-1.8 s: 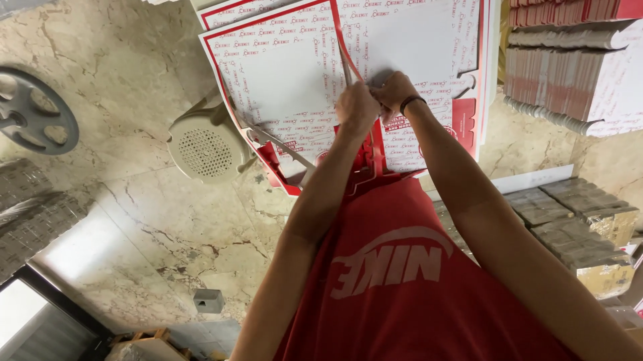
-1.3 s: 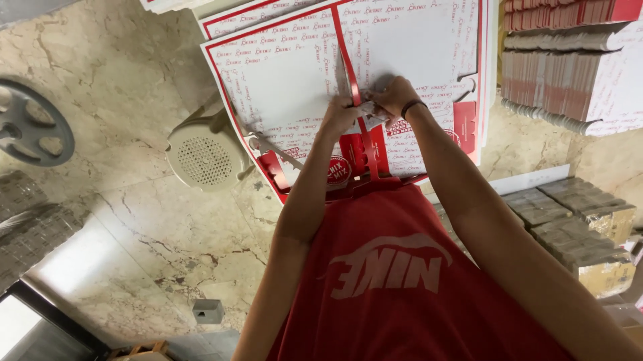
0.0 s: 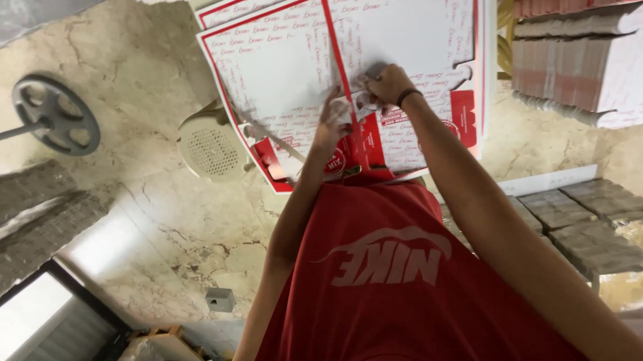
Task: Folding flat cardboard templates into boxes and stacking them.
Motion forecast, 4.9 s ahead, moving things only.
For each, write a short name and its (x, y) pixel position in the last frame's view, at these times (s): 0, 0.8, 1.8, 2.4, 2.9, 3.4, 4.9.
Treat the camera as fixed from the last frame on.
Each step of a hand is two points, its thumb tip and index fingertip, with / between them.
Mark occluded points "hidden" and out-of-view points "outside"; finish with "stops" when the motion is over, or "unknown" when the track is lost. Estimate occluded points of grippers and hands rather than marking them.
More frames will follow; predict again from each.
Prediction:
large red and white die-cut cardboard sheet with border frame: (347, 85) (349, 87) (345, 81) (347, 121) (342, 146) (355, 131) (314, 75)
left hand: (355, 105)/(341, 84) (311, 193)/(308, 188) (273, 40)/outside (240, 128)/(226, 108) (276, 209)/(276, 187) (374, 214)/(378, 211) (326, 153)/(300, 124)
right hand: (364, 89)/(373, 99) (370, 194)/(369, 160) (333, 168)/(329, 169) (369, 188)/(371, 181) (413, 162)/(418, 151) (413, 215)/(419, 204) (437, 116)/(433, 101)

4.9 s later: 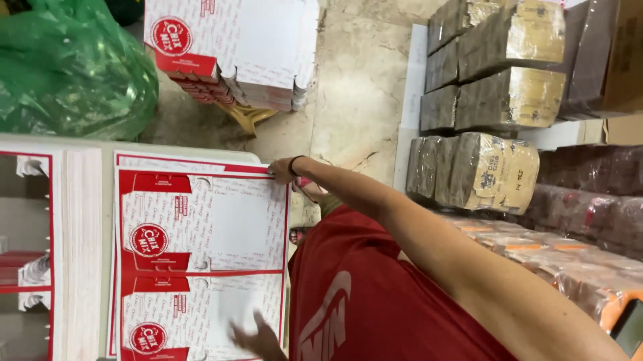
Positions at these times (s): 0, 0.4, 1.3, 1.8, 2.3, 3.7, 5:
large red and white die-cut cardboard sheet with border frame: (201, 273) (199, 272) (188, 270) (191, 271) (193, 274) (197, 282) (201, 284)
left hand: (258, 292)/(229, 301) (263, 198)/(222, 205) (264, 179)/(214, 193) (268, 194)/(228, 184) (263, 198)/(238, 183) (246, 259)/(244, 223) (249, 246)/(244, 214)
right hand: (279, 179)/(271, 175) (283, 180)/(275, 181) (280, 171)/(278, 167) (273, 176)/(272, 168) (275, 185)/(276, 176) (275, 262)/(283, 272) (269, 276)/(266, 258)

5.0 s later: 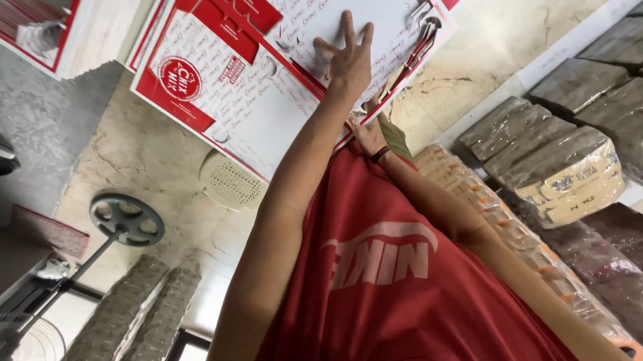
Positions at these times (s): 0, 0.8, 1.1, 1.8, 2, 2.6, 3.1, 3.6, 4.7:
large red and white die-cut cardboard sheet with border frame: (286, 62) (274, 48) (277, 47) (272, 41) (268, 43) (266, 50) (271, 36) (277, 39) (277, 39)
left hand: (347, 65)/(367, 23) (435, 54)/(425, 50) (411, 66)/(401, 62) (416, 73)/(399, 75) (402, 94)/(382, 97) (379, 122)/(372, 121) (494, 10)/outside outside outside
right hand: (348, 112)/(354, 92) outside (435, 28)/(418, 37) (415, 3)/(414, 2) (410, 7)/(411, 12) outside outside outside outside

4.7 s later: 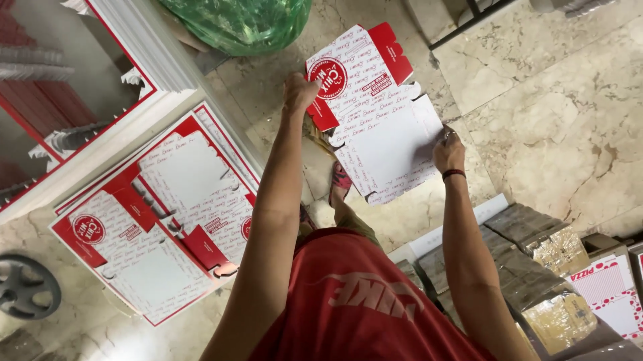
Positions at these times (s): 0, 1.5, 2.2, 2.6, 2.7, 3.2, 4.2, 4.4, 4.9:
large red and white die-cut cardboard sheet with border frame: (166, 229) (175, 233) (186, 228) (182, 226) (185, 237) (179, 243) (183, 263) (178, 265) (185, 264)
left hand: (326, 84)/(309, 82) (192, 275)/(161, 252) (216, 273)/(186, 248) (204, 269)/(190, 247) (199, 269)/(188, 248) (157, 301)/(181, 281) (157, 301)/(175, 281) (155, 300)/(172, 282) (144, 290)/(180, 281)
right hand: (443, 139)/(443, 125) (201, 302)/(208, 293) (215, 284)/(224, 274) (208, 292)/(212, 280) (207, 293)/(211, 287) (165, 314)/(171, 320) (161, 322)/(164, 327) (152, 329)/(150, 340) (155, 323)/(148, 332)

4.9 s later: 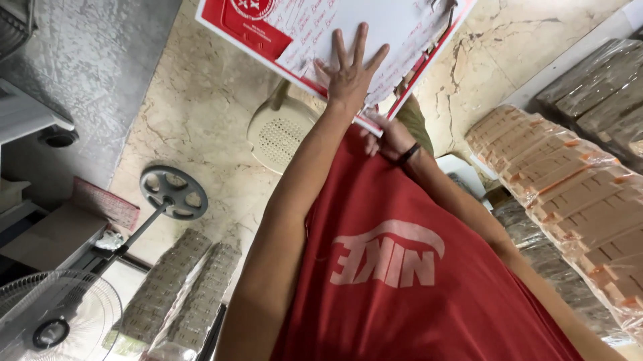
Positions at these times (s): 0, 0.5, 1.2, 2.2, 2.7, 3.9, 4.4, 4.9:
large red and white die-cut cardboard sheet with border frame: (392, 10) outside outside outside outside outside outside outside
flat Chix Mix box template: hidden hidden (320, 13) (331, 21) outside stops
left hand: (340, 75)/(386, 46) (351, 76)/(358, 45) (313, 70)/(264, 48) (297, 76)/(282, 45) (289, 83)/(263, 53) outside outside outside
right hand: (368, 115)/(361, 130) (382, 125)/(386, 118) outside outside outside unknown

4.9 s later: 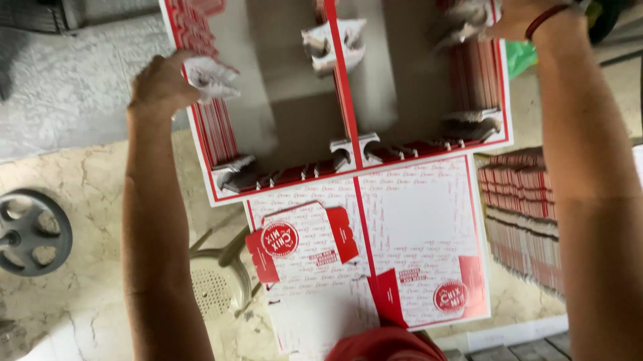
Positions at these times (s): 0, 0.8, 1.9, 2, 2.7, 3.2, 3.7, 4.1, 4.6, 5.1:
large red and white die-cut cardboard sheet with border frame: (337, 50) (339, 43) (341, 54) (341, 54) (344, 67) stops
flat Chix Mix box template: (313, 276) (313, 276) (313, 276) (313, 276) (315, 273) (314, 276) (358, 272) (556, 263) (592, 222) (590, 213)
left hand: (237, 95)/(218, 66) (212, 99)/(189, 36) (272, 187)/(267, 174) (279, 193)/(271, 166) (300, 320)/(272, 312) (284, 324)/(275, 313) (335, 338)/(331, 313) (513, 319)/(502, 291) (586, 256)/(551, 223) (560, 177)/(548, 153)
right hand: (482, 39)/(490, 6) (485, 33)/outside (461, 147)/(460, 139) (459, 152)/(453, 134) (391, 317)/(392, 291) (367, 306)/(369, 301) (422, 280)/(422, 268) (619, 297)/(625, 284) outside (638, 268)/(632, 262)

